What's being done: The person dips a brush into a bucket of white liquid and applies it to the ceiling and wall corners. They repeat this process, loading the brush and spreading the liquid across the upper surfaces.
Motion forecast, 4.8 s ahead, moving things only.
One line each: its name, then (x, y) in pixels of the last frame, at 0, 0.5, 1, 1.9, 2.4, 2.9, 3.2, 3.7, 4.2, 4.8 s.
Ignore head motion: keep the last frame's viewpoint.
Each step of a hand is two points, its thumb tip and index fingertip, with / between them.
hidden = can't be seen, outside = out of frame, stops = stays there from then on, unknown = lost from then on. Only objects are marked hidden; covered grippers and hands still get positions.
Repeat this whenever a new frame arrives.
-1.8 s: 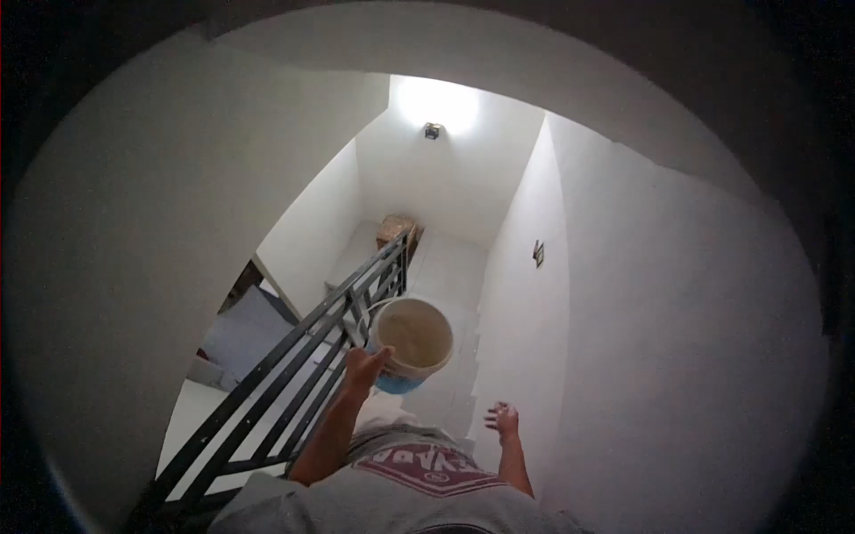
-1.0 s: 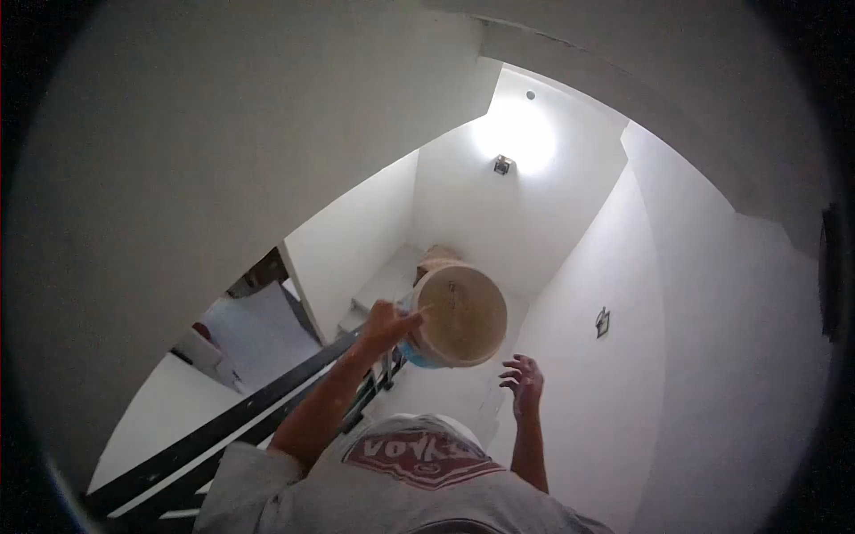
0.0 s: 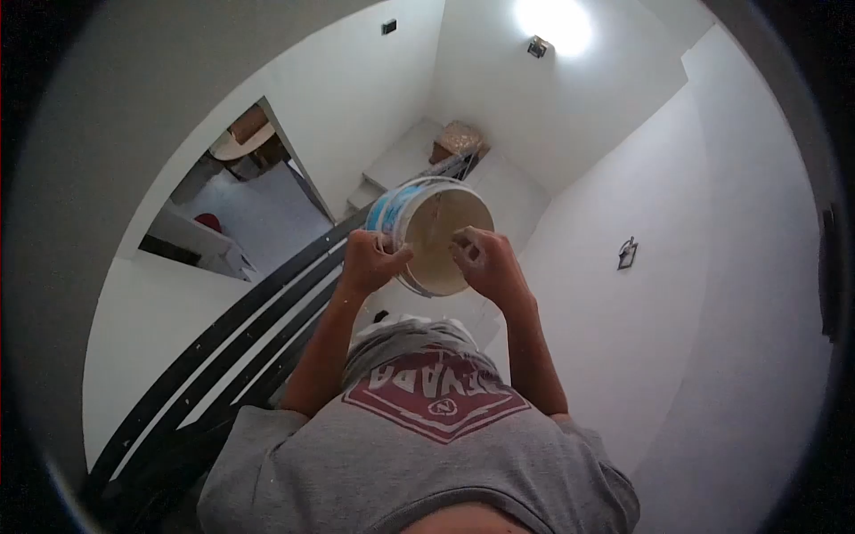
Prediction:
white paint bucket with blue label: (434, 238) (451, 256) (422, 238) (417, 232) (407, 245) (396, 240) (391, 232) (394, 210) (389, 208) (440, 187)
paint-covered brush: hidden hidden (408, 260) (415, 230) (394, 235) (390, 233) (392, 223) (423, 220) (406, 233) (450, 201)
left hand: (411, 248)/(395, 255) (425, 270)/(415, 284) (401, 258)/(393, 268) (383, 247)/(379, 260) (373, 248)/(358, 260) (369, 243)/(351, 253) (366, 233)/(348, 246) (366, 208)/(354, 225) (361, 187)/(343, 203) (417, 177)/(393, 192)
right hand: (455, 248)/(459, 242) (432, 226)/(435, 213) (410, 268)/(404, 262) (414, 240)/(407, 229) (390, 241)/(389, 239) (385, 237)/(385, 235) (394, 228)/(392, 222) (435, 232)/(442, 218) (420, 240)/(418, 240) (466, 204)/(465, 203)

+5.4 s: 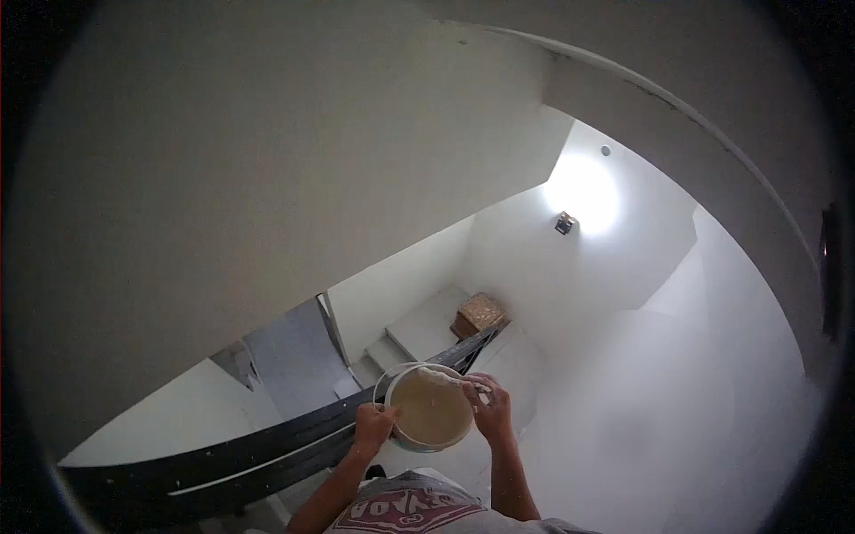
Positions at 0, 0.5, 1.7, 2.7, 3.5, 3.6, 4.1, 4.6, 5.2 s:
white paint bucket with blue label: (429, 407) (415, 402) (426, 382) (445, 378) (418, 357) (411, 354) (358, 352) (362, 355) (364, 357)
paint-covered brush: (452, 382) (441, 395) (446, 361) (481, 381) (519, 267) (545, 234) (577, 129) (552, 105) (578, 104)
left hand: (395, 410)/(395, 420) (384, 410)/(384, 419) (404, 395)/(403, 398) (419, 388)/(416, 392) (386, 369)/(385, 371) (378, 361)/(378, 362) (334, 367)/(335, 370) (339, 372)/(338, 373) (344, 374)/(342, 378)
right hand: (467, 384)/(466, 377) (449, 390)/(449, 390) (452, 338)/(452, 345) (492, 378)/(493, 379) (556, 307)/(532, 278) (569, 277)/(549, 249) (581, 158)/(566, 129) (555, 123)/(541, 95) (578, 126)/(571, 107)

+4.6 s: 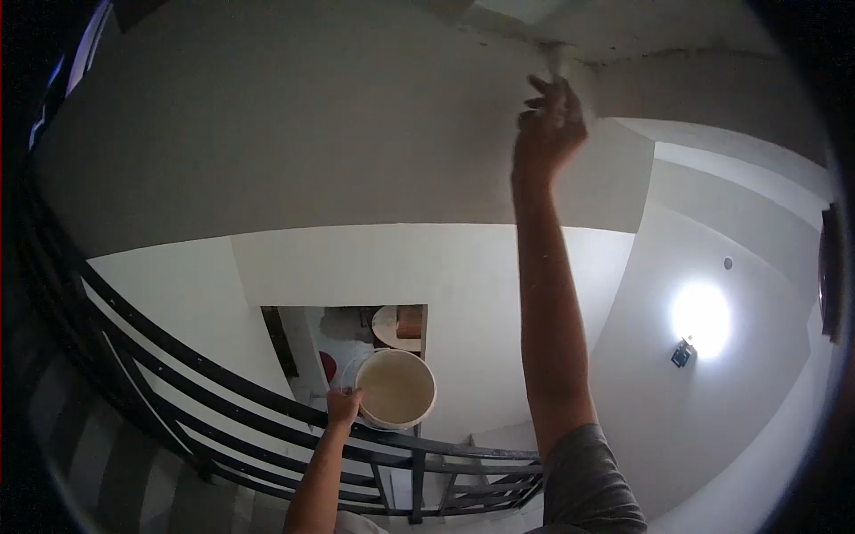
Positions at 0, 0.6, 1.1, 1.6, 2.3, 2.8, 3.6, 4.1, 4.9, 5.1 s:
paint-covered brush: (556, 75) (604, 89) (602, 100) (523, 72) (456, 62) (536, 62) (458, 69) (523, 21) (499, 57) (537, 65)
right hand: (557, 86)/(551, 75) (610, 110)/(604, 98) (597, 124)/(603, 109) (530, 100)/(526, 81) (464, 75)/(452, 66) (540, 101)/(540, 74) (450, 99)/(454, 72) (529, 41)/(517, 7) (517, 82)/(510, 56) (536, 82)/(541, 62)

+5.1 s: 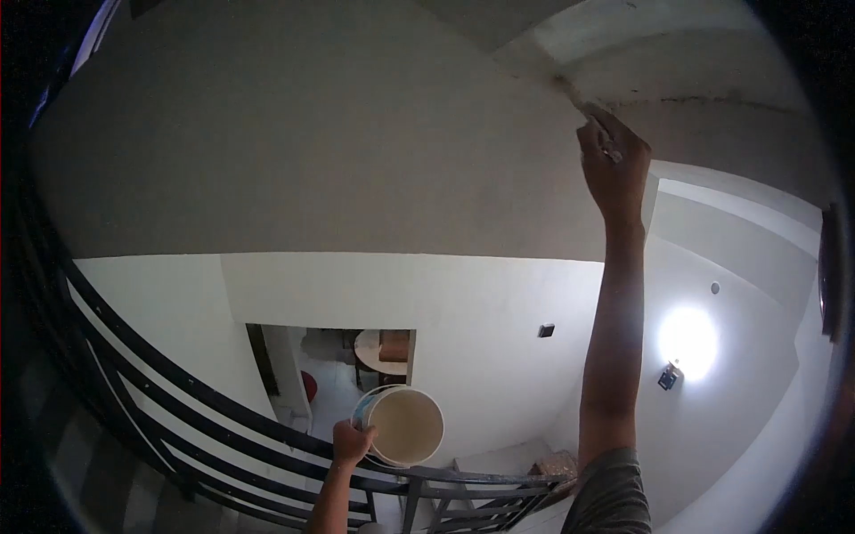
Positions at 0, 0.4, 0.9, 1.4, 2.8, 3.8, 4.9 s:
paint-covered brush: (586, 111) (551, 108) (562, 101) (540, 93) (594, 142) (626, 148) (638, 140)
right hand: (585, 127)/(589, 108) (554, 121)/(551, 100) (557, 113)/(560, 95) (539, 106)/(536, 84) (594, 156)/(588, 137) (622, 158)/(618, 143) (630, 150)/(632, 150)

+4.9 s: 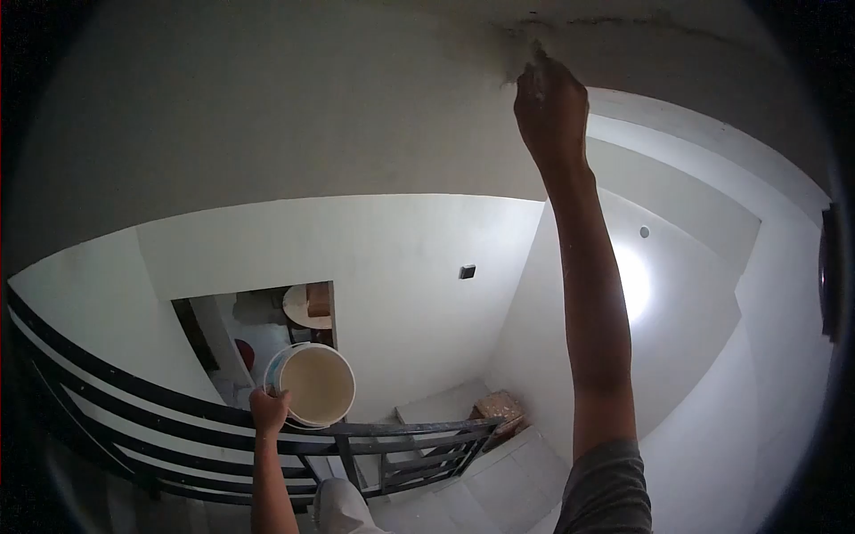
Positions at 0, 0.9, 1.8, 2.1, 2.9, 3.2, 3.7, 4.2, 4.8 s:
paint-covered brush: (538, 64) (535, 39) (437, 18) outside outside outside outside outside outside
right hand: (528, 75)/(531, 74) (520, 62)/(522, 40) (459, 22)/(448, 18) outside outside (400, 12)/outside outside (360, 33)/(367, 2) (405, 0)/outside

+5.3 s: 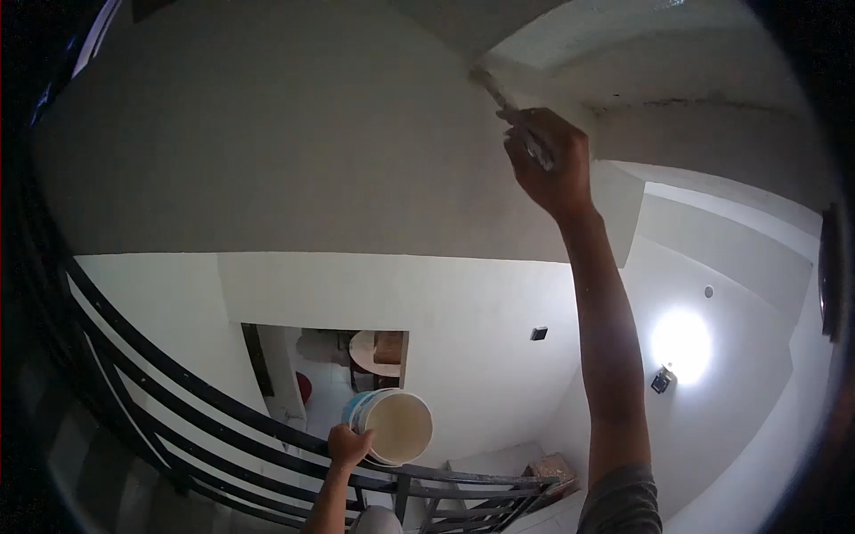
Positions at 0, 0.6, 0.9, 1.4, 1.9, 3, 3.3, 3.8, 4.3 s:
paint-covered brush: (510, 113) (554, 109) (538, 83) (526, 95) (554, 96) (604, 85) (539, 112) (651, 82) (674, 58)
right hand: (509, 139)/(505, 111) (542, 117)/(550, 101) (532, 94)/(537, 82) (523, 108)/(528, 99) (558, 116)/(560, 105) (597, 104)/(606, 87) (536, 127)/(542, 112) (636, 106)/(638, 89) (651, 80)/(674, 56)

